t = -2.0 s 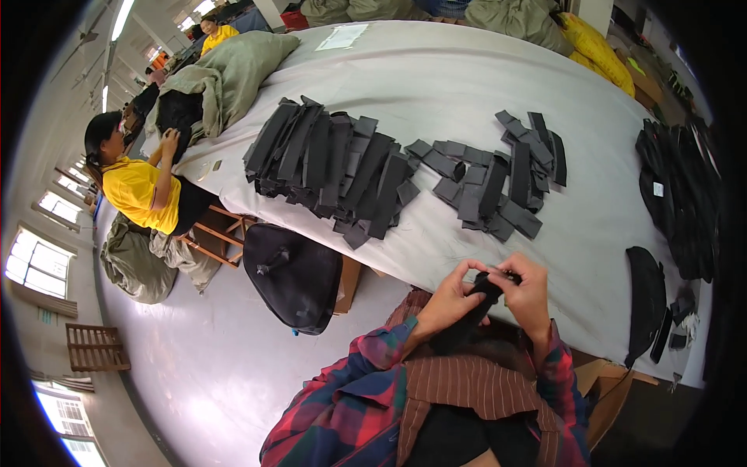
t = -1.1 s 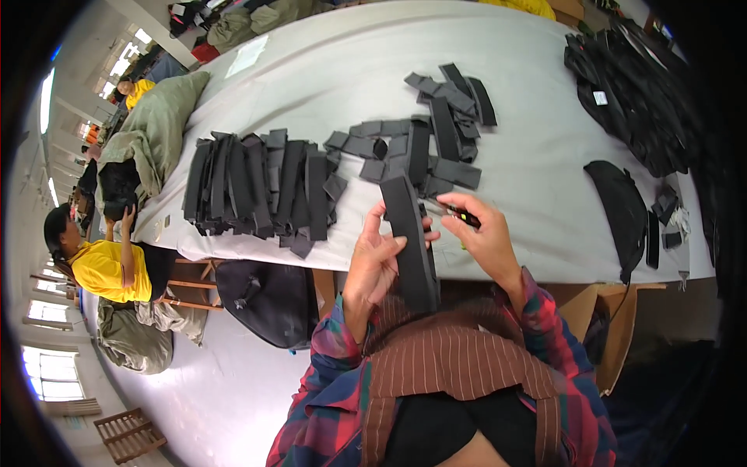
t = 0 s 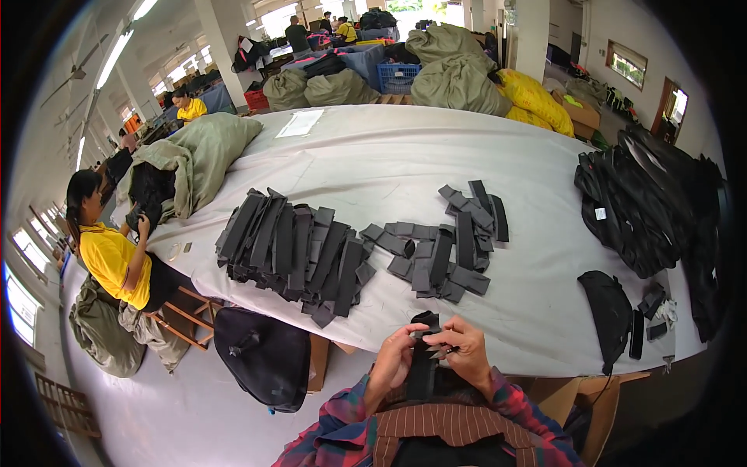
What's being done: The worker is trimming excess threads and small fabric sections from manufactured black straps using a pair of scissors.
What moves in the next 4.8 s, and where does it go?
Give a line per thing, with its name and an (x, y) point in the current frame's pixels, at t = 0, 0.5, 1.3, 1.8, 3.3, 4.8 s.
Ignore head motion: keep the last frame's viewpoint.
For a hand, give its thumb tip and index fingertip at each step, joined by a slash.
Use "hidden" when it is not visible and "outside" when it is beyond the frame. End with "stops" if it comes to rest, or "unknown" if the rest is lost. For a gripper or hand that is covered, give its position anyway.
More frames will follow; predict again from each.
small thread scissors with green cord: (444, 348) (453, 337) (443, 316) (444, 317) (439, 305) (461, 300)
black strap with gray tabs: (423, 354) (415, 323) (410, 312) (411, 313) (425, 324) (413, 319)
left hand: (417, 336)/(426, 324) (406, 312)/(403, 293) (423, 327)/(410, 287) (422, 328)/(415, 291) (429, 352)/(430, 323) (404, 303)/(417, 317)
right hand: (440, 347)/(427, 336) (441, 338)/(438, 330) (440, 319)/(438, 307) (442, 318)/(442, 309) (429, 316)/(437, 294) (461, 305)/(459, 290)

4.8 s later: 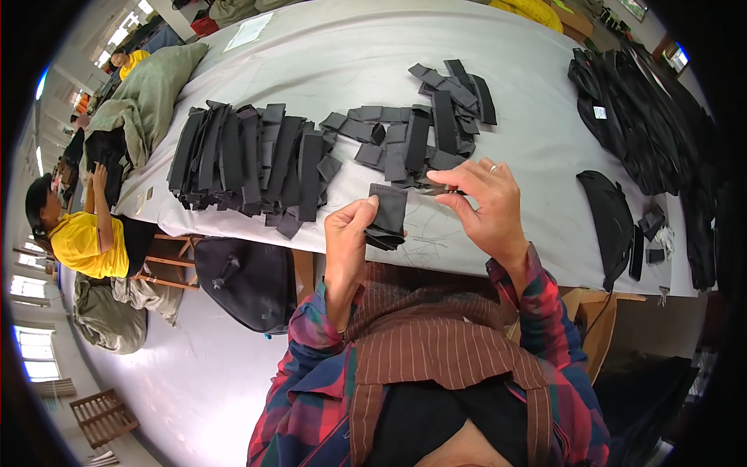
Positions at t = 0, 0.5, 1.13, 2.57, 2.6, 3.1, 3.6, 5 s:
small thread scissors with green cord: (444, 189) (426, 201) (460, 192) (423, 245) (424, 244) (430, 227) (421, 213) (434, 215)
black strap with gray tabs: (386, 216) (391, 228) (381, 213) (382, 208) (382, 208) (383, 209) (391, 212) (407, 217)
left hand: (372, 196)/(391, 213) (372, 203)/(395, 213) (388, 235)/(383, 219) (382, 219)/(370, 213) (382, 219)/(372, 213) (387, 226)/(384, 209) (393, 230)/(391, 218) (412, 237)/(407, 233)
right hand: (443, 195)/(439, 176) (433, 205)/(428, 192) (450, 199)/(445, 180) (413, 247)/(407, 239) (413, 249)/(406, 242) (419, 241)/(412, 230) (428, 216)/(428, 207) (430, 222)/(430, 201)

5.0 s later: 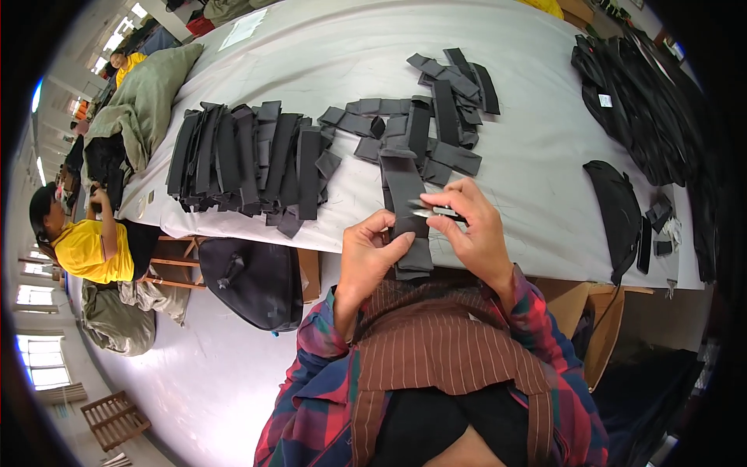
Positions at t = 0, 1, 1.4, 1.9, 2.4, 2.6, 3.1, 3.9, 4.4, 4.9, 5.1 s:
small thread scissors with green cord: (435, 211) (441, 211) (450, 219) (428, 235) (426, 239) (424, 240) (426, 234) (422, 238) (416, 237) stops
black strap with gray tabs: (409, 214) (408, 222) (396, 231) (401, 226) (400, 234) stops
left hand: (414, 234)/(408, 230) (414, 218)/(403, 186) (406, 216)/(388, 195) (406, 220)/(394, 201) (399, 224)/(394, 204) (397, 225)/(393, 205) (398, 227)/(391, 208) stops
right hand: (431, 218)/(432, 197) (422, 230)/(416, 194) (431, 232)/(434, 215) (429, 239)/(433, 231) (428, 240)/(429, 233) (430, 240)/(430, 236) (427, 239)/(432, 234) (426, 237)/(427, 234) (419, 240)/(418, 235) stops

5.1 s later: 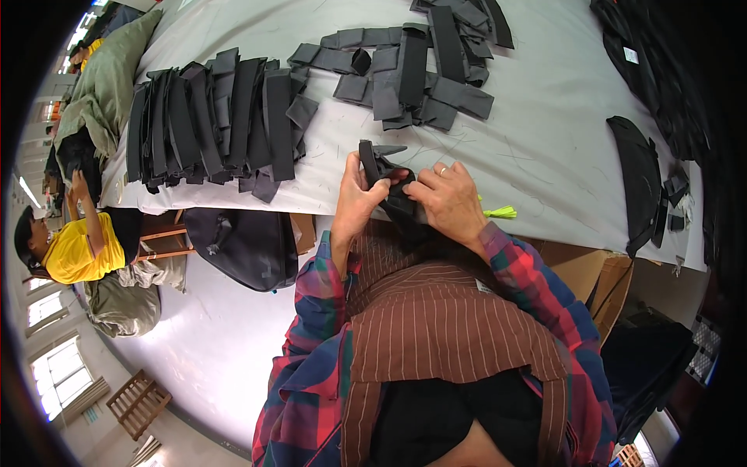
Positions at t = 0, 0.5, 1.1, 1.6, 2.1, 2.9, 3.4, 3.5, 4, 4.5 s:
small thread scissors with green cord: (410, 193) (410, 193) (403, 191) (409, 204) (400, 208) (521, 164) (523, 175) (522, 176) (524, 179) (517, 178)
black strap with gray tabs: (390, 189) (390, 187) (389, 189) (371, 192) (365, 210) (306, 229) (88, 107) (136, 140) (137, 125) (137, 125)
left hand: (386, 179)/(379, 158) (385, 178)/(379, 154) (387, 180)/(380, 155) (373, 192)/(358, 163) (373, 205)/(353, 169) (351, 184)/(320, 125) (108, 98)/(85, 99) (169, 94)/(154, 95) (231, 85)/(216, 61) (399, 73)/(388, 59)
right hand: (419, 195)/(414, 192) (422, 195)/(413, 190) (415, 195)/(405, 190) (424, 205)/(411, 195) (418, 220)/(395, 210) (519, 167)/(521, 146) (521, 176)/(522, 159) (521, 178)/(521, 160) (522, 181)/(524, 163) (514, 182)/(518, 165)

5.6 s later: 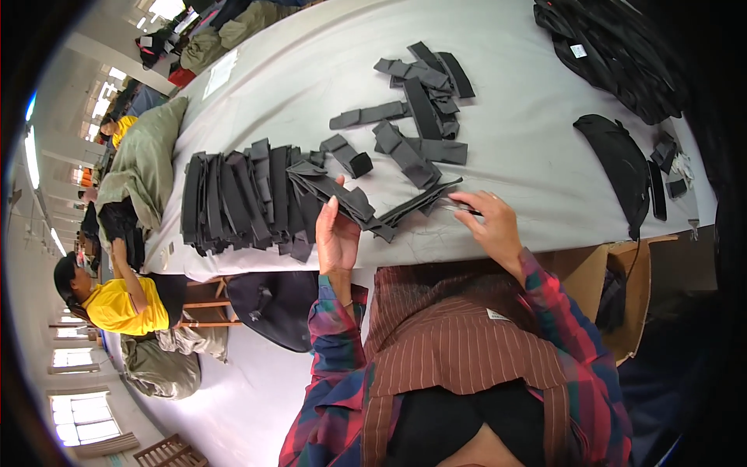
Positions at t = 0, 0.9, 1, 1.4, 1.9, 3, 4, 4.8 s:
small thread scissors with green cord: (463, 208) (439, 202) (426, 213) (409, 212) (409, 196) (351, 211) (379, 203) (390, 187)
black strap with gray tabs: (333, 196) (354, 218) (368, 222) (388, 224) (402, 231) (323, 230) (331, 232) (381, 239)
black strap with gray tabs: (347, 155) (347, 155) (347, 155) (347, 155) (347, 155) (347, 155) (362, 168) (413, 144)
left hand: (330, 198)/(342, 179) (356, 210)/(346, 203) (364, 207)/(352, 197) (373, 217)/(353, 197) (392, 228)/(378, 200) (304, 229)/(317, 214) (333, 241)/(314, 208) (383, 235)/(367, 199)
right hand: (460, 214)/(457, 196) (428, 205)/(425, 192) (415, 224)/(412, 208) (417, 217)/(409, 203) (419, 197)/(414, 187) (360, 213)/(354, 204) (385, 208)/(386, 200) (390, 181)/(379, 157)

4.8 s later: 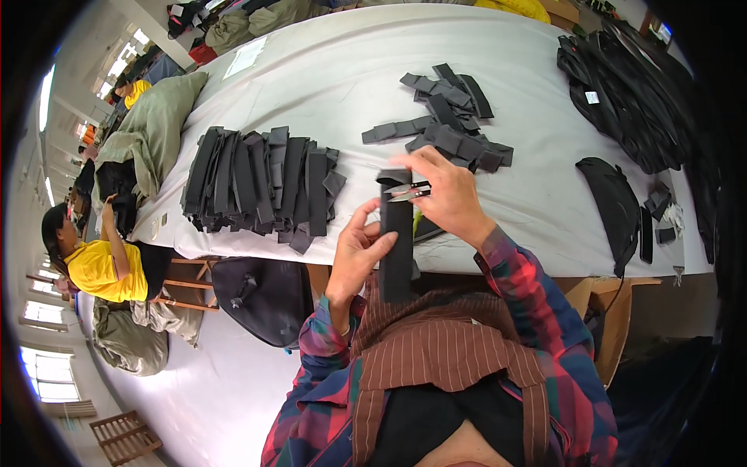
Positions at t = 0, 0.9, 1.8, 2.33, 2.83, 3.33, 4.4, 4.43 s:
small thread scissors with green cord: (409, 191) (427, 183) (442, 229) (459, 212) (460, 208) (441, 217) (441, 201) (444, 205)
black strap with gray tabs: (396, 236) (394, 241) (394, 235) (386, 195) (379, 191) (366, 185) (380, 196) (379, 195)
left hand: (394, 235)/(382, 199) (390, 222)/(385, 212) (411, 229)/(420, 218) (418, 229)/(417, 207) (421, 244)/(410, 194) (397, 213)/(388, 181) (405, 228)/(405, 195) (405, 228)/(405, 194)
right hand: (409, 185)/(405, 161) (431, 189)/(430, 175) (437, 234)/(440, 224) (438, 209)/(440, 219) (438, 210)/(432, 216) (418, 220)/(416, 224) (435, 206)/(433, 192) (433, 208)/(431, 194)

